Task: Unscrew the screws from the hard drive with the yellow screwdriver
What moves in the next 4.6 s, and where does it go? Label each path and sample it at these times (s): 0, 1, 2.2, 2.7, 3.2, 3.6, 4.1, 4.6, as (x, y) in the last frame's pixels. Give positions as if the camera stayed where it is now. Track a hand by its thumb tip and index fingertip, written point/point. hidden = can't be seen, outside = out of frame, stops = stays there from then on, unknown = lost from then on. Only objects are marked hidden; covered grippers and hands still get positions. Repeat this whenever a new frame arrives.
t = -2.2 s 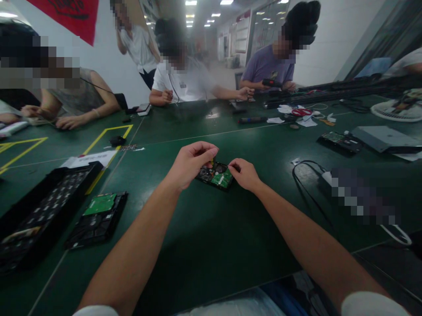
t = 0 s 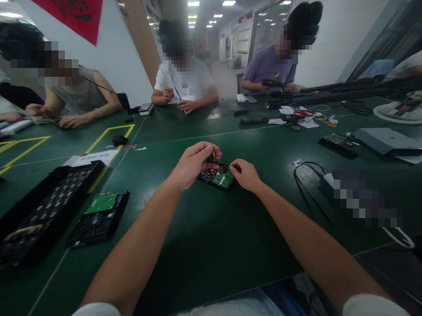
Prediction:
left hand: (216, 146)/(219, 152) (224, 155)/(224, 158) (222, 153)/(225, 155) (211, 146)/(215, 151) (220, 152)/(221, 153) (214, 149)/(218, 154) (211, 147)/(214, 148) (217, 148)/(219, 152)

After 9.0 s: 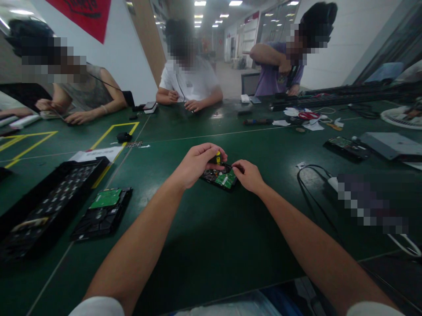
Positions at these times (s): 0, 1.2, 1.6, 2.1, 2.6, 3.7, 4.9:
left hand: (223, 147)/(225, 155) (218, 150)/(222, 150) (224, 153)/(227, 156) (222, 152)/(225, 151) (222, 152)/(228, 153) (220, 150)/(220, 148) (221, 151)/(220, 149)

